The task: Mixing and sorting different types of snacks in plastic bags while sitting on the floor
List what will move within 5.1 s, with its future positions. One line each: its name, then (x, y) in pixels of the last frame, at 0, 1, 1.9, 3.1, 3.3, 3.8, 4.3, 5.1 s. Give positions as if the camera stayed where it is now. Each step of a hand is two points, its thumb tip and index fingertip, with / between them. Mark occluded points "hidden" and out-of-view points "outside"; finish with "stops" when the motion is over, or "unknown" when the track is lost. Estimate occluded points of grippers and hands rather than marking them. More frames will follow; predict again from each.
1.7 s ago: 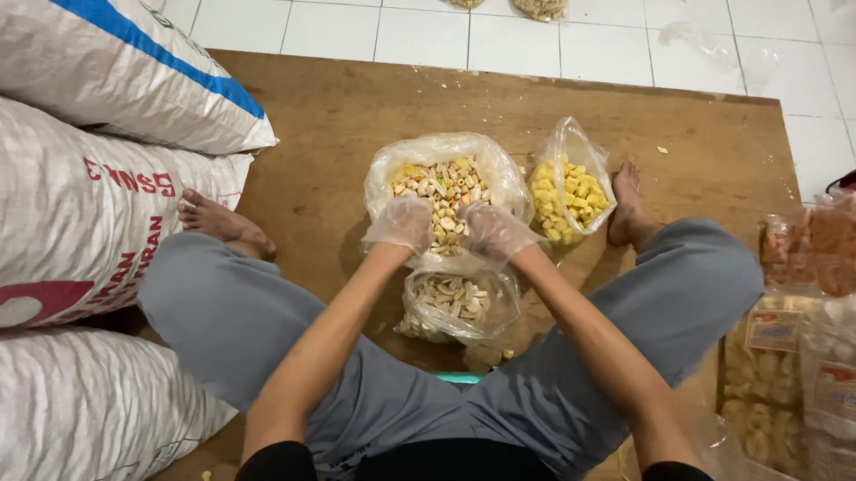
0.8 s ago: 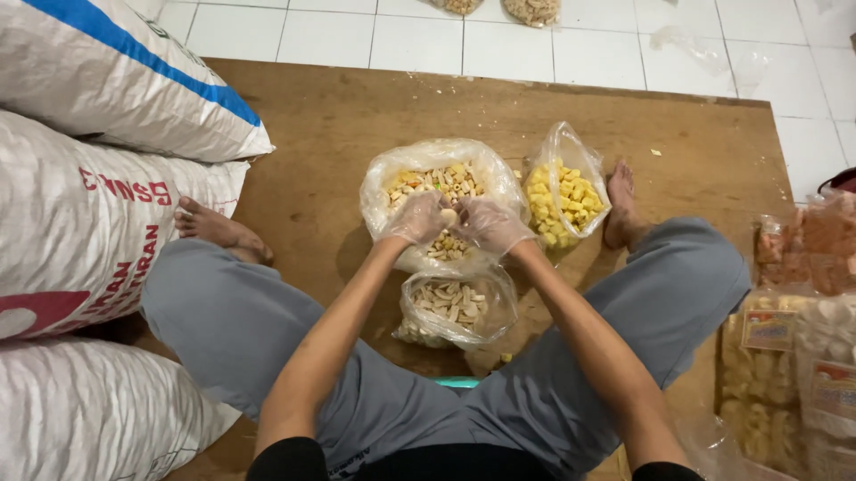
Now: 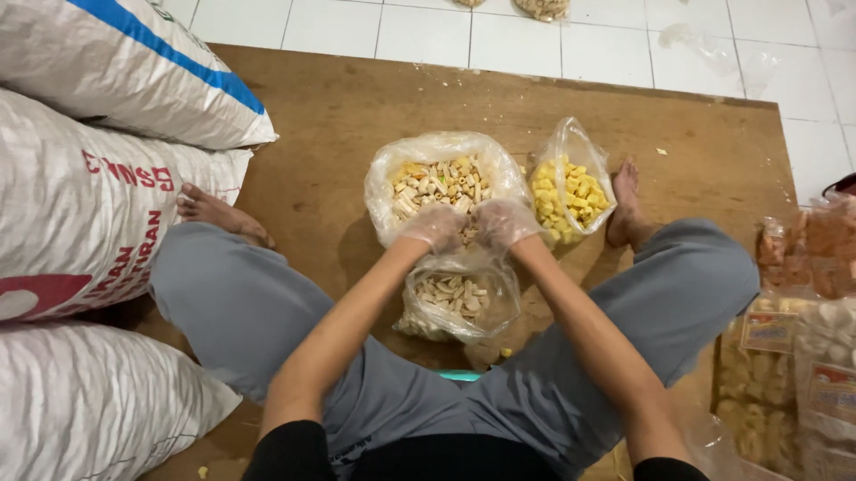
left hand: (455, 242)/(458, 237) (467, 250)/(461, 243) (437, 228)/(433, 228) (464, 248)/(453, 241) (465, 282)/(456, 273) (424, 224)/(421, 224) (455, 202)/(446, 207) (456, 299)/(448, 286)
right hand: (484, 225)/(490, 226) (465, 246)/(471, 240) (463, 243)/(465, 235) (465, 244)/(460, 234) (476, 283)/(467, 275) (451, 248)/(456, 237) (454, 217)/(461, 212) (479, 301)/(482, 297)

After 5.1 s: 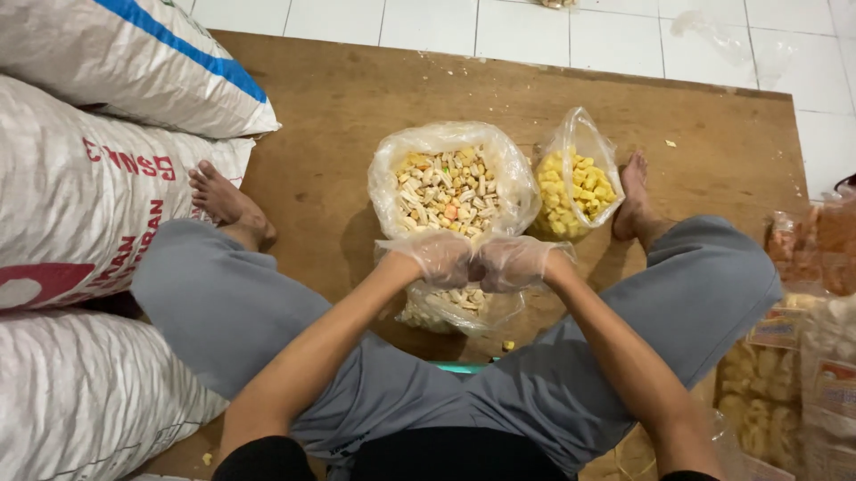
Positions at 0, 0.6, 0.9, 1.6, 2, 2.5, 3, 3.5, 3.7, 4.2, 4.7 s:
left hand: (462, 288)/(454, 275) (455, 230)/(449, 226) (455, 222)/(448, 219) (479, 243)/(466, 234) (456, 258)/(454, 247) (446, 235)/(445, 235) (448, 228)/(448, 228) (473, 261)/(467, 254) (444, 228)/(440, 222) (445, 223)/(445, 221) (450, 211)/(444, 211)
right hand: (486, 291)/(489, 287) (484, 227)/(478, 223) (473, 217)/(468, 215) (466, 245)/(469, 237) (467, 256)/(471, 251) (474, 230)/(478, 230) (469, 224)/(474, 226) (475, 252)/(472, 245) (471, 236)/(469, 227) (451, 231)/(455, 221) (449, 224)/(451, 212)

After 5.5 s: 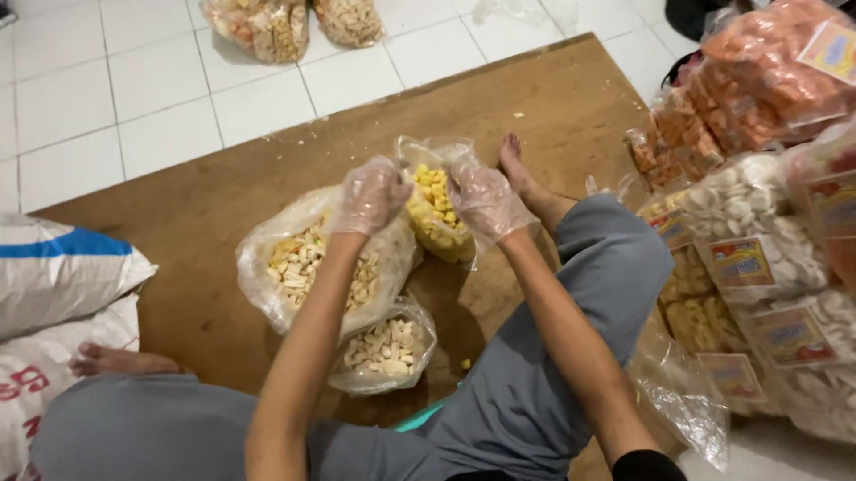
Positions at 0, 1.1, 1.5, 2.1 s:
clear plastic bag of yellow snacks: (437, 204) (544, 199) stops
left hand: (414, 192)/(410, 186) (419, 248)/(417, 247) (416, 243)/(418, 241) (437, 232)/(428, 226)
right hand: (461, 177)/(489, 149) (440, 249)/(450, 253) (436, 252)/(445, 252) (428, 235)/(435, 232)

